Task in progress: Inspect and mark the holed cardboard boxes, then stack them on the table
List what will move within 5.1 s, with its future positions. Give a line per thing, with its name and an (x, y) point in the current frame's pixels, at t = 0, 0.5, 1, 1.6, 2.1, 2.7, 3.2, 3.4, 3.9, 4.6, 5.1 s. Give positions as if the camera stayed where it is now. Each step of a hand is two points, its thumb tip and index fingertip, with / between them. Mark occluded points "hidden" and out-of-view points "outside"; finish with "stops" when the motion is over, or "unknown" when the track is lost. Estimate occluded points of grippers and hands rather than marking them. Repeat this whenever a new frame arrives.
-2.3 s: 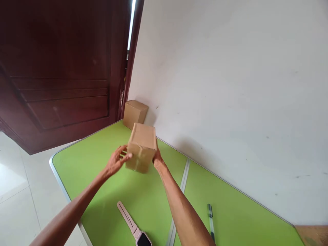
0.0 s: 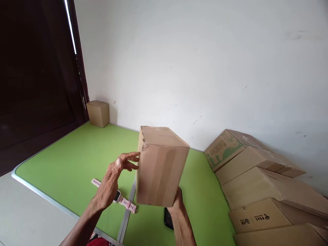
small cardboard box with a corner hole: (160, 167) (140, 209) (122, 240) (126, 237) (136, 233) (137, 233) (140, 223) (140, 222) (138, 228) (135, 226) (135, 223)
black and clear pen: (160, 169) (160, 169) (160, 169) (160, 169) (160, 169) (160, 169) (160, 169) (161, 166) (200, 233) (197, 223) (164, 165)
left hand: (121, 159)/(138, 156) (144, 184)/(136, 151) (130, 197)/(128, 189) (130, 202)/(131, 186) (133, 212)/(153, 204) (141, 205)/(154, 207) (150, 205)/(156, 204) (149, 202)/(160, 193) (144, 207)/(147, 190) (145, 208)/(145, 191) (142, 205)/(141, 190)

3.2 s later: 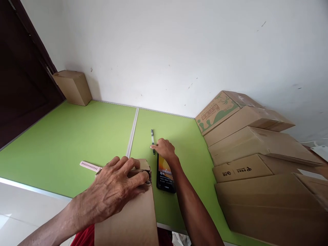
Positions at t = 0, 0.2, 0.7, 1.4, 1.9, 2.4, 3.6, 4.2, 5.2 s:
small cardboard box with a corner hole: (128, 208) (128, 209) (127, 214) (123, 214) (123, 210) (123, 204) (123, 216) (110, 217) (126, 214)
black and clear pen: (153, 140) (153, 138) (196, 212) (190, 201) (156, 138) (145, 145) (154, 150) stops
black smartphone: (166, 174) (166, 174) (166, 174) (166, 174) (166, 174) (166, 174) (166, 196) (148, 196) (155, 178)
left hand: (141, 183)/(148, 180) (139, 181)/(151, 170) (134, 186)/(136, 169) (135, 187)/(134, 170) (132, 186)/(129, 170) (131, 184)/(129, 168) (134, 181)/(132, 169) (122, 179)/(125, 176) (129, 179)/(127, 165)
right hand: (150, 145)/(154, 146) (152, 141)/(154, 144) (159, 184)/(155, 183) (158, 184)/(153, 186) (150, 144)/(152, 152) (147, 149)/(153, 152) (193, 188)/(151, 189) (166, 190)/(130, 193) (161, 174)/(165, 185)

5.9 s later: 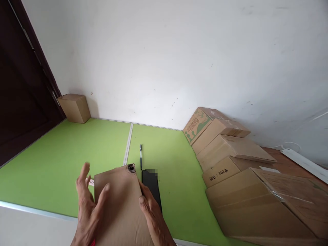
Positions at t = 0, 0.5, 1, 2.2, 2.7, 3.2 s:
small cardboard box with a corner hole: (120, 208) (171, 158) (181, 137) (188, 127) stops
small taped cardboard box with a hole: (75, 108) (75, 108) (75, 108) (75, 108) (75, 108) (80, 113)
left hand: (103, 187)/(86, 168) (157, 185)/(138, 145) (174, 158)/(172, 138) (160, 138)/(157, 129) (68, 114)/(65, 113) (71, 117)/(70, 112)
right hand: (138, 195)/(135, 178) (187, 167)/(186, 147) (194, 133)/(199, 131) (162, 141)/(161, 145) unknown

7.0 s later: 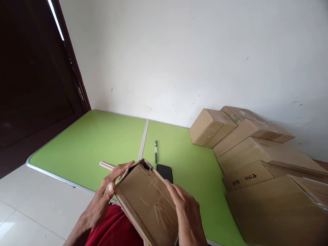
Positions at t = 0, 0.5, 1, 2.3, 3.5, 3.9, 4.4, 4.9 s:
small taped cardboard box with a hole: (147, 204) (137, 225) (137, 221) (136, 213) (143, 222) (143, 217) (144, 207) (142, 221)
black and clear pen: (156, 152) (156, 152) (156, 152) (172, 145) (180, 187) (177, 144) (153, 142) (158, 149)
black smartphone: (165, 174) (165, 174) (165, 174) (165, 174) (165, 174) (165, 174) (165, 174) (168, 181)
left hand: (115, 185)/(127, 167) (128, 204)/(141, 184) (129, 206)/(145, 192) (141, 208)/(145, 182) (151, 216)/(151, 188) (147, 214)/(150, 188) (144, 212)/(146, 183) (143, 208)/(148, 185)
right hand: (158, 202)/(158, 180) (165, 202)/(159, 182) (149, 203)/(144, 180) (166, 147)/(167, 153) (187, 215)/(181, 214) (168, 145)/(170, 155) (148, 145)/(150, 144) (157, 191)/(168, 189)

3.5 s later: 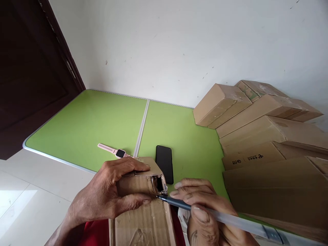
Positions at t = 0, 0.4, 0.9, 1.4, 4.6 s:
small taped cardboard box with a hole: (142, 205) (141, 200) (142, 190) (140, 203) (139, 212)
black and clear pen: (225, 218) (179, 124) (152, 124) (154, 127) (154, 127)
black smartphone: (165, 163) (165, 163) (165, 163) (169, 162) outside
left hand: (150, 199)/(151, 171) (146, 197)/(150, 171) (143, 194)/(145, 166) (142, 190)/(147, 168) (143, 189)/(148, 171)
right hand: (192, 201)/(186, 202) (170, 125)/(172, 136) (148, 125)/(151, 125) (157, 169)/(168, 167) (266, 210)/(195, 184)

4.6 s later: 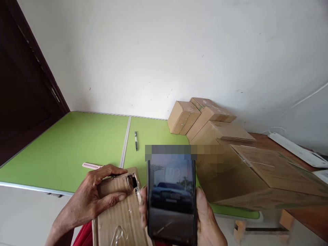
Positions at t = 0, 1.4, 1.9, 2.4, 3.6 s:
small taped cardboard box with a hole: (120, 212) (119, 196) (154, 167) (183, 142) (196, 127)
black smartphone: (172, 198) (144, 172) (149, 173) stops
left hand: (124, 191)/(127, 175) (92, 171)/(115, 168) unknown
right hand: (197, 181)/(160, 176) (150, 172)/(148, 171) unknown

